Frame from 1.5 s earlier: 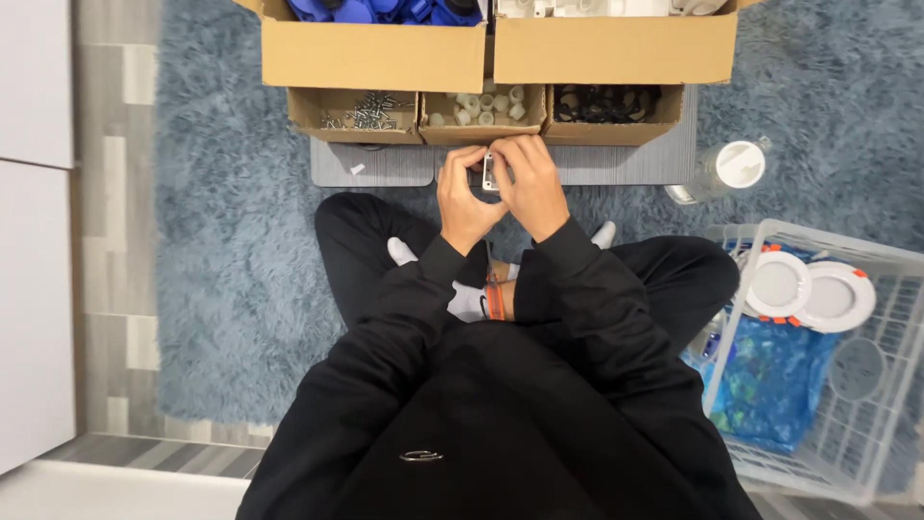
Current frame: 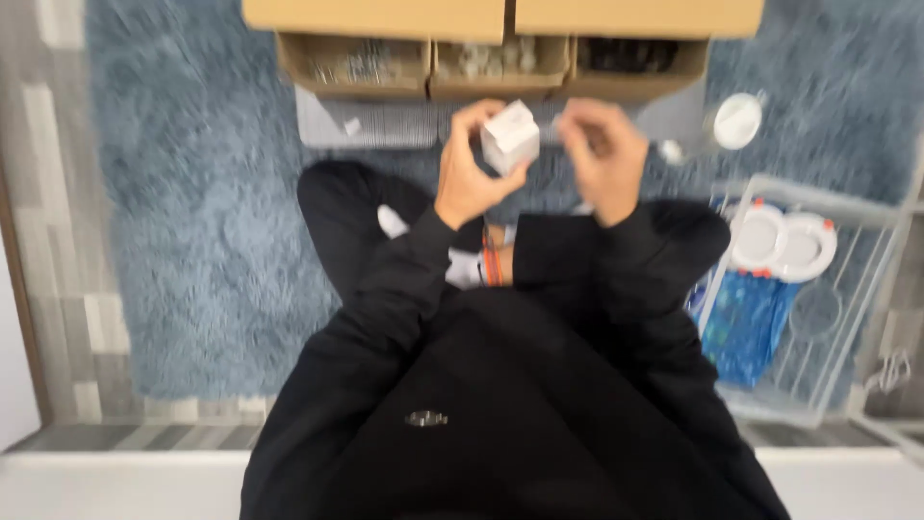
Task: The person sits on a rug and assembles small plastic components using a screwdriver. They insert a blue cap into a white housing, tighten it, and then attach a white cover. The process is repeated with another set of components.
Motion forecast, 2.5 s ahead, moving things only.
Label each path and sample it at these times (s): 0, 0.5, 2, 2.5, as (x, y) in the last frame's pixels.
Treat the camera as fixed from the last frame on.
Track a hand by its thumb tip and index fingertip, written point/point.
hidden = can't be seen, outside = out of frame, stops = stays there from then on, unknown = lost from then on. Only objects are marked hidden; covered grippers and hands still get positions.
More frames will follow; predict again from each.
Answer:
left hand: (532, 164)/(492, 119) (523, 169)/(509, 119) (527, 166)/(511, 117) (510, 172)/(507, 125)
right hand: (561, 121)/(565, 114) (549, 144)/(545, 135) (536, 151)/(529, 152) (513, 140)/(509, 132)

